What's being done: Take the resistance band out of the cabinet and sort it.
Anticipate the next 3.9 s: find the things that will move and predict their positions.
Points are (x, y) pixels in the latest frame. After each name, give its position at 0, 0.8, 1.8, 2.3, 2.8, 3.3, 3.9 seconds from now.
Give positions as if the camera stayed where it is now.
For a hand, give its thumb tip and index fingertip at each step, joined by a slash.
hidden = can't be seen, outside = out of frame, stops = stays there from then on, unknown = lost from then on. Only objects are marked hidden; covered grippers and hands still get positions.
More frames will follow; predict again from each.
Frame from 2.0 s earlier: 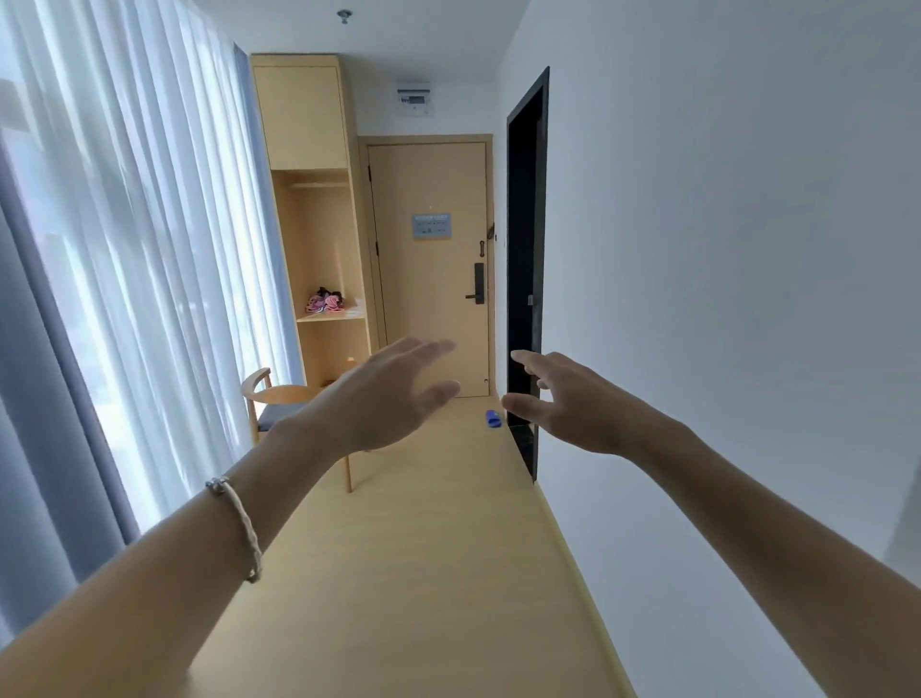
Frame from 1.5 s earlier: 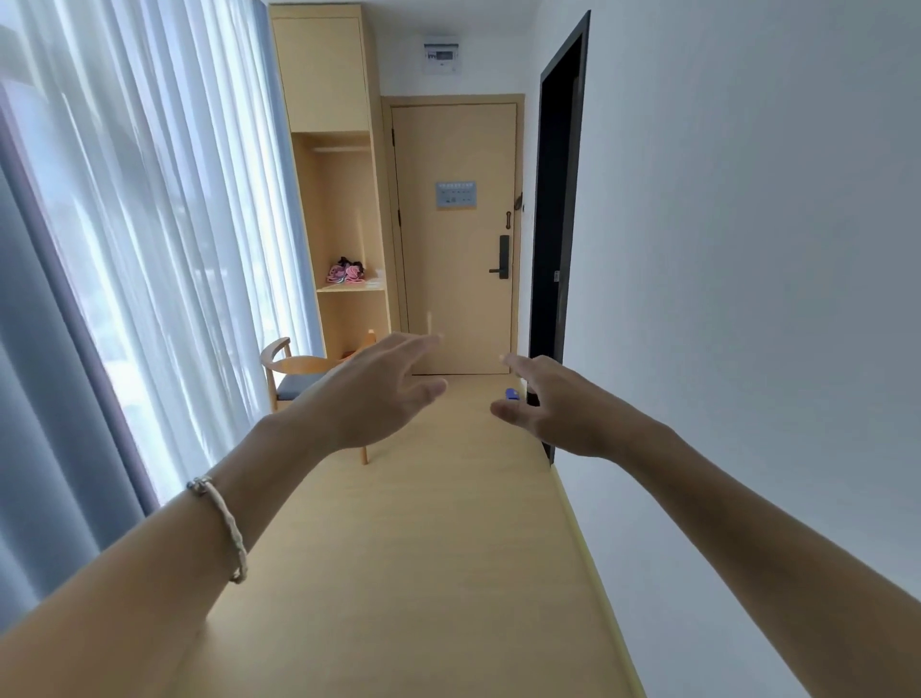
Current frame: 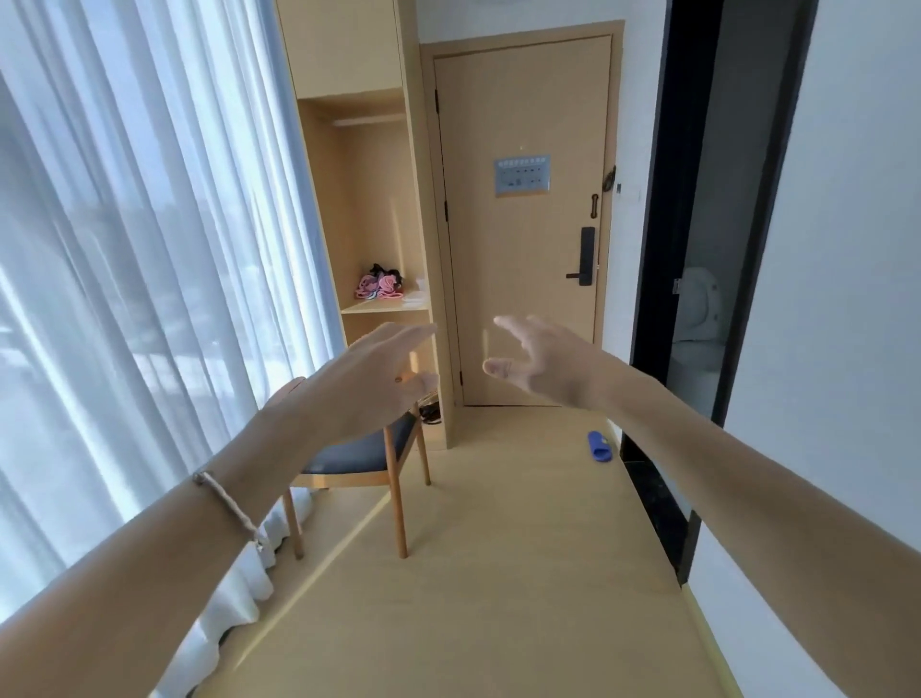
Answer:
left hand: (441, 371)/(442, 316) (412, 275)/(412, 255) (415, 267)/(414, 258) (412, 261)/(410, 253) (399, 265)/(398, 261) (375, 273)/(373, 270) (372, 273)/(372, 269)
right hand: (482, 361)/(492, 312) (426, 279)/(431, 261) (422, 265)/(421, 257) (419, 260)/(418, 254) (401, 263)/(399, 257) (378, 268)/(376, 268) (375, 272)/(373, 272)

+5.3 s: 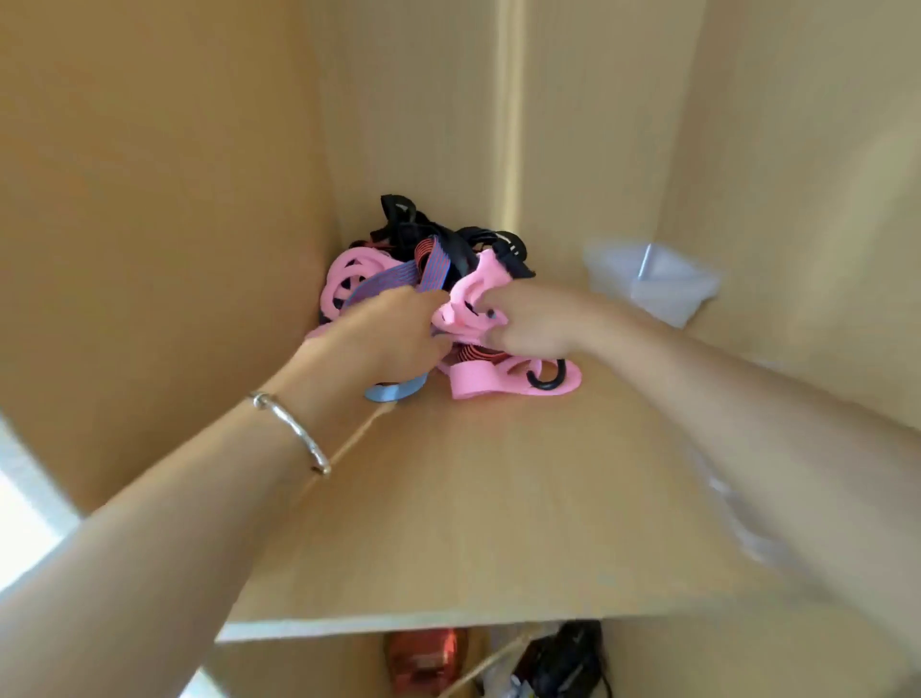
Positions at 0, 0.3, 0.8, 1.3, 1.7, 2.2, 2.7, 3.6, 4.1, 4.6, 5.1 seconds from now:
purple striped elastic strap: (403, 276) (403, 276) (403, 276) (403, 276) (423, 284) (427, 166) (440, 69) (418, 324) (381, 469) (408, 356) (408, 356)
bunch of pink rubber resistance bands: (468, 319) (461, 318) (490, 325) (462, 316) (485, 316) stops
left hand: (443, 332)/(434, 327) (429, 377)/(426, 351) (419, 377)/(411, 369) (400, 343)/(386, 334) (406, 302)/(403, 314) (418, 281)/(352, 210) (427, 188)/(431, 224) (391, 184)/(375, 228) (402, 302)/(448, 230) (383, 379)/(368, 357) (416, 316)/(411, 286)
right hand: (488, 331)/(490, 339) (514, 345)/(500, 336) (539, 365)/(514, 350) (464, 331)/(454, 322) (423, 306)/(406, 273) (418, 146)/(420, 159) (477, 9)/outside (432, 355)/(413, 370) (348, 421)/(378, 416) (423, 349)/(421, 367) (452, 262)/(424, 245)

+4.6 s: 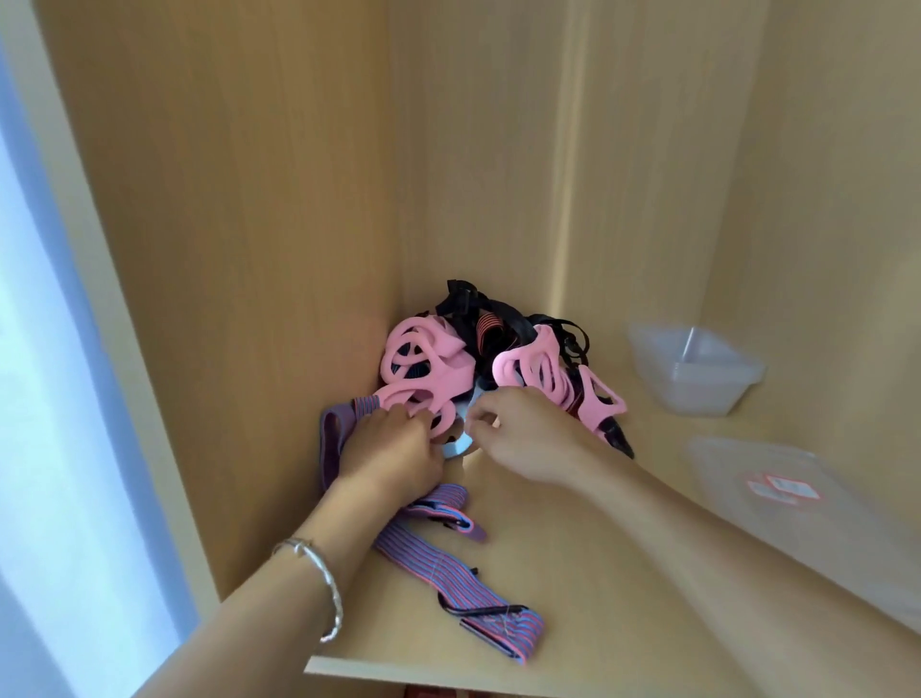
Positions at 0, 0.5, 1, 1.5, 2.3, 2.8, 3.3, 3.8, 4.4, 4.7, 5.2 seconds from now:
red and black striped elastic strap: (488, 328) (482, 327) (469, 287) (418, 241) (491, 249) (548, 242) (547, 261) (581, 201) (500, 223) (451, 363) (406, 491)
left hand: (432, 441)/(420, 418) (466, 385)/(463, 356) (483, 354)/(452, 308) (485, 320)/(463, 309) (464, 226)/(488, 234) (538, 233)/(563, 209) (515, 325)/(539, 295) (475, 243)/(478, 258) (514, 240)/(516, 216) (454, 324)/(478, 317) (450, 518)/(427, 397)
right hand: (472, 418)/(468, 434) (503, 340)/(479, 322) (464, 282)/(463, 283) (433, 204)/(420, 178) (474, 302)/(481, 269) (505, 259)/(505, 246) (512, 278)/(510, 278) (578, 191)/(576, 188) (472, 301)/(461, 305) (442, 437)/(432, 424) (485, 358)/(471, 352)

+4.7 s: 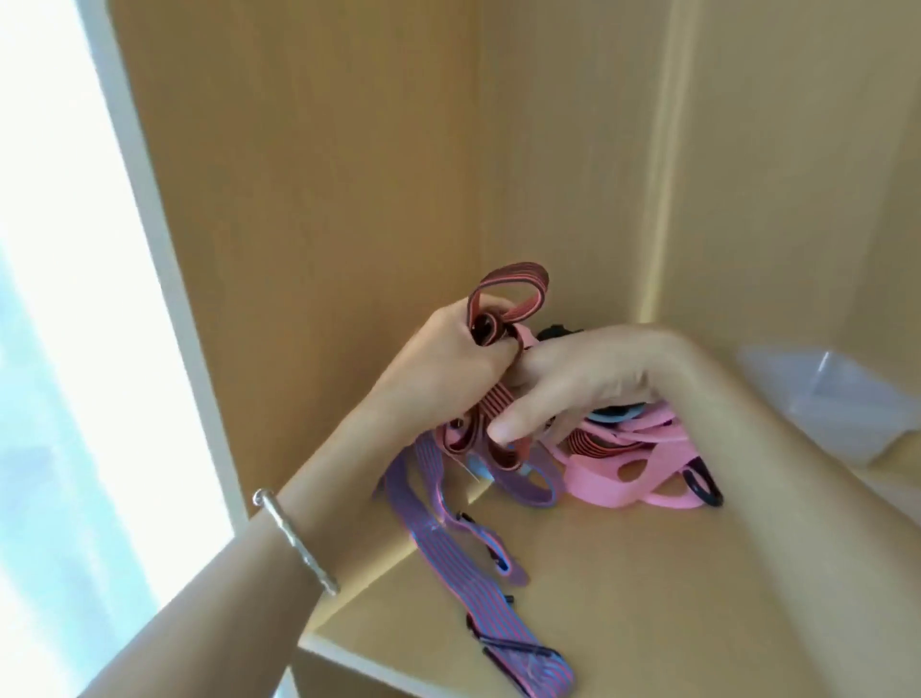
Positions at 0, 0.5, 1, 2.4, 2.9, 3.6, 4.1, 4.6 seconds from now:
red and black striped elastic strap: (497, 374) (447, 501) (497, 449) stops
bundle of black straps with hooks: (590, 389) (590, 389) (607, 369) (621, 342) (598, 313) (615, 325) (709, 309) (621, 348)
light blue rubber resistance band: (616, 414) (616, 414) (616, 414) (616, 414) (616, 414) (573, 340) (616, 358) (582, 270)
left hand: (512, 333)/(536, 326) (492, 537)/(486, 406) (565, 342)/(562, 320) (626, 300)/(623, 291) (573, 240)/(590, 241) (639, 256)/(653, 230) (658, 298)/(660, 280) (592, 278)/(640, 247)
right hand: (489, 450)/(482, 435) (549, 371)/(538, 363) (642, 327)/(637, 327) (646, 252)/(635, 240) (652, 222)/(632, 239) (595, 307)/(597, 298) (689, 246)/(681, 264) (583, 287)/(576, 285)

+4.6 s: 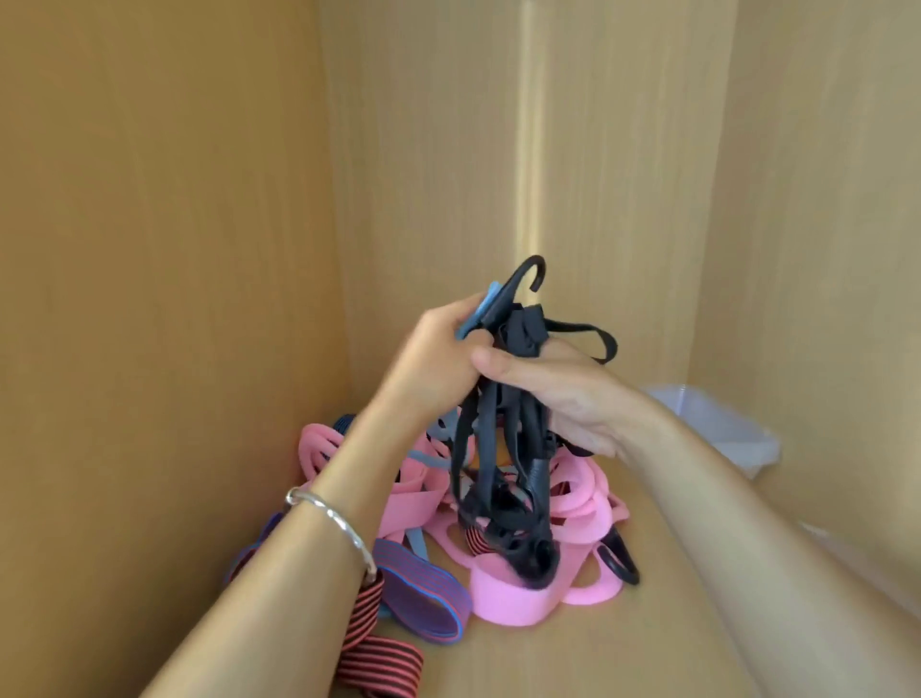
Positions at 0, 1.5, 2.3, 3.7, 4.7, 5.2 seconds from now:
bundle of black straps with hooks: (515, 417) (550, 378) (547, 344) (650, 298) (581, 456) (592, 427)
light blue rubber resistance band: (468, 338) (413, 433) (384, 519) stops
bunch of pink rubber resistance bands: (540, 530) (540, 530) (540, 530) (567, 519) (407, 470) (406, 468)
left hand: (476, 338)/(523, 302) (413, 300)/(375, 309) (553, 378)/(552, 369) (585, 435)/(567, 458) (367, 394)/(368, 389) (363, 388)/(384, 370)
right hand: (469, 354)/(459, 348) (529, 296)/(531, 308) (543, 272)/(535, 272) (640, 294)/(679, 261) (552, 455)/(547, 412) (543, 451)/(537, 463)

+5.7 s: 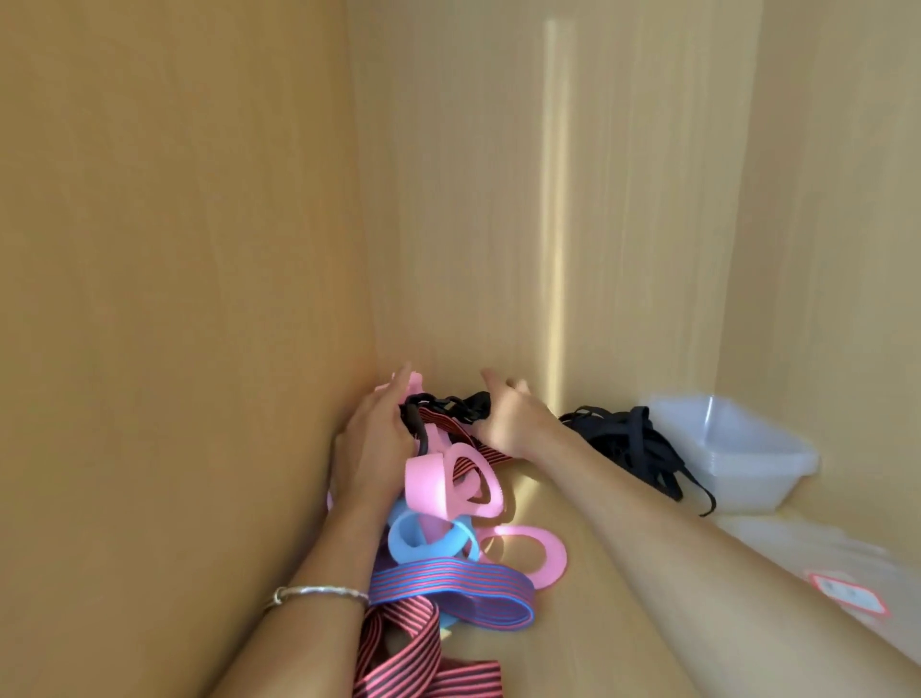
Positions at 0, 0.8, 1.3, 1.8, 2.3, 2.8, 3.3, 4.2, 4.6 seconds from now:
red and black striped elastic strap: (463, 443) (463, 443) (463, 443) (463, 443) (463, 443) (463, 443) (463, 443) (503, 444) (486, 364)
bundle of black straps with hooks: (630, 446) (630, 446) (630, 446) (630, 446) (630, 446) (630, 446) (639, 462) (616, 479) (616, 479)
black strap with hook and buckle: (453, 407) (530, 324) (524, 347) (508, 329) (500, 415) (622, 369) (624, 415) (632, 457) (632, 457)
bunch of pink rubber resistance bands: (449, 482) (462, 477) (458, 481) (460, 472) (454, 490) (461, 481) (415, 468) (442, 472) (473, 487)
left hand: (396, 410)/(407, 360) (394, 414)/(391, 382) (390, 403)/(392, 414) (397, 405)/(390, 411) (397, 413)/(388, 408) (400, 420)/(412, 402) (605, 489)/(597, 473) (505, 435)/(508, 411) (471, 326)/(509, 311)
right hand: (468, 422)/(481, 377) (566, 276)/(536, 247) (536, 275)/(503, 264) (530, 276)/(503, 272) (517, 346)/(491, 342) (603, 337)/(586, 310) (629, 359)/(609, 346) (581, 398)/(577, 384) (488, 430)/(493, 413)

